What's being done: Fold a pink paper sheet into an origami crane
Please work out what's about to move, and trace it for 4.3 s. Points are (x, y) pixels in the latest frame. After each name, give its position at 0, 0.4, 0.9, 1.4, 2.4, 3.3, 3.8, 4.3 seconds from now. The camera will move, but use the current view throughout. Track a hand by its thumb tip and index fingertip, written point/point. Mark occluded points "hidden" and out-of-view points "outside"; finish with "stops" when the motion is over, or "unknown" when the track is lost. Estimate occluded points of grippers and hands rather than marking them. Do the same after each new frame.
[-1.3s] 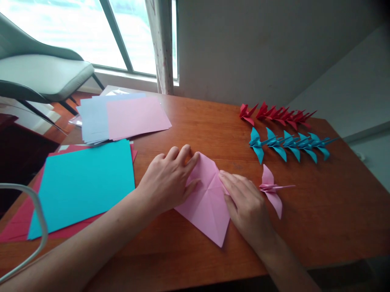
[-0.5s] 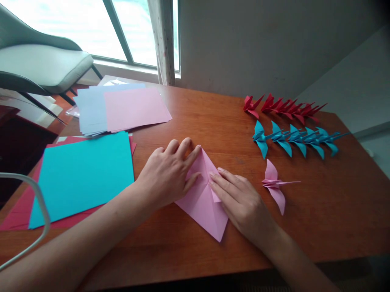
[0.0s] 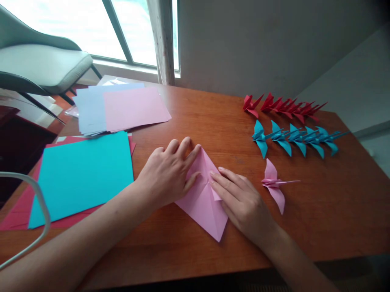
left hand: (199, 170)/(199, 146) (199, 170)/(199, 147) (199, 170)/(199, 147) (199, 189)/(203, 180) (198, 189)/(207, 172) stops
right hand: (224, 194)/(210, 183) (223, 194)/(209, 183) (222, 195)/(208, 184) (221, 194)/(207, 183) (202, 143)/(204, 145) (215, 165)/(216, 164) (214, 164)/(215, 163) (206, 151)/(211, 154)

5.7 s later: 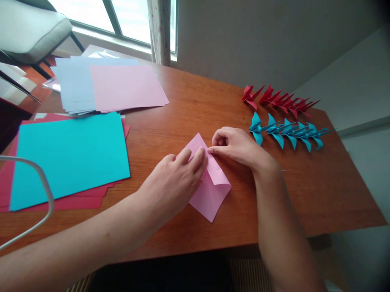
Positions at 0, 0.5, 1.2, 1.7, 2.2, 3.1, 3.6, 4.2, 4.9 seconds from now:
creased pink paper square: (204, 170) (202, 169) (201, 162) stops
left hand: (193, 176)/(205, 160) (193, 176)/(204, 160) (195, 169)/(196, 145) (193, 165)/(199, 143) (191, 166)/(197, 150) (190, 166)/(196, 152) (193, 165)/(196, 151) (196, 167)/(193, 152) (195, 166)/(193, 152)
right hand: (209, 149)/(215, 149) (201, 132)/(209, 138) (208, 132)/(208, 138) (204, 142)/(209, 142) (206, 145)/(210, 143) (201, 137)/(209, 141) (189, 118)/(204, 130) (212, 147)/(209, 150) (213, 149)/(215, 151)

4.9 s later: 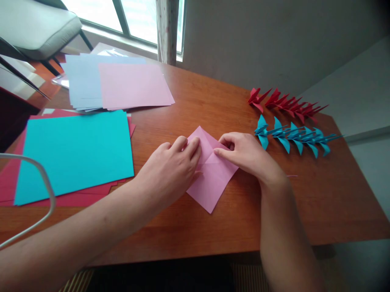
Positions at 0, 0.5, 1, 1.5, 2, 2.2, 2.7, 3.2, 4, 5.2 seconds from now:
creased pink paper square: (204, 163) (204, 163) (203, 164) (196, 155) (198, 161) (198, 162) (200, 163) (199, 166) (208, 170) (207, 170)
left hand: (200, 167)/(198, 153) (199, 169)/(197, 152) (201, 169)/(199, 151) (188, 143)/(182, 127) (192, 147)/(196, 141) (189, 151)/(197, 137) (191, 156)/(201, 138) (190, 158)/(201, 140) (200, 185)/(208, 157) unknown
right hand: (218, 151)/(219, 153) (221, 152)/(217, 153) (215, 143)/(213, 138) (208, 143)/(204, 135) (205, 146)/(203, 137) (205, 147)/(202, 138) (209, 145)/(205, 138) (211, 145)/(206, 139) (207, 139)/(211, 145) (207, 138)/(211, 142)

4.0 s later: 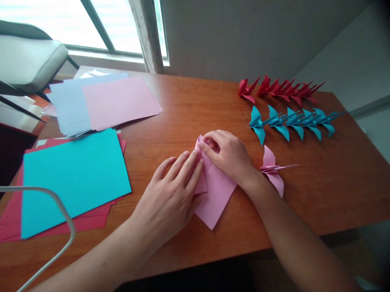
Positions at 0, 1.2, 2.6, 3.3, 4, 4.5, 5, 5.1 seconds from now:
right hand: (200, 143)/(205, 147) (200, 141)/(205, 145) (203, 133)/(207, 137) (196, 150)/(204, 141) (195, 152)/(204, 141) (195, 152)/(203, 140) (201, 136)/(206, 135) (201, 134)/(205, 135)

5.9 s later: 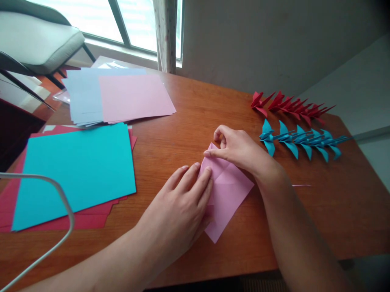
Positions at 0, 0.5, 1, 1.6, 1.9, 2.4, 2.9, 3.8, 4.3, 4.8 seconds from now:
left hand: (211, 210)/(214, 176) (209, 210)/(215, 179) (209, 210)/(215, 178) (208, 209)/(215, 178) (208, 210)/(216, 179) (207, 208)/(215, 179) (207, 208)/(214, 180) (206, 207)/(210, 188) (209, 207)/(213, 184) (205, 207)/(210, 183)
right hand: (207, 152)/(215, 145) (203, 159)/(212, 142) (203, 161)/(211, 130) (200, 164)/(209, 128) (201, 164)/(209, 127) (204, 157)/(210, 128) (210, 142)/(211, 124) (201, 157)/(211, 126) (198, 166)/(210, 128) (208, 138)/(215, 121)

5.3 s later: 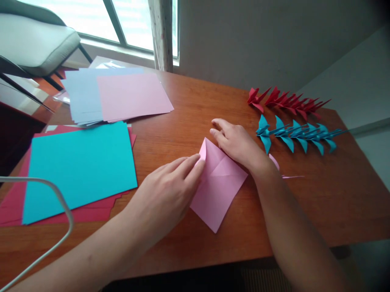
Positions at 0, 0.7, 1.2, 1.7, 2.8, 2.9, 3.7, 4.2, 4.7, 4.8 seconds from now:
creased pink paper square: (210, 176) (203, 178) (199, 176) (195, 178) (201, 176) (201, 181) (202, 188) stops
left hand: (195, 180)/(205, 163) (189, 146)/(188, 135) (188, 145)/(184, 131) (187, 145)/(180, 127) (184, 165)/(192, 147) (183, 167)/(194, 149) (191, 169)/(193, 148) stops
right hand: (212, 130)/(210, 122) (218, 142)/(213, 138) (217, 142)/(216, 144) (214, 152)/(211, 146) (220, 155)/(221, 156) (222, 162)/(224, 161) (230, 177)/(228, 172) (227, 191)/(211, 177) (220, 197)/(204, 188) (219, 198)/(205, 187)

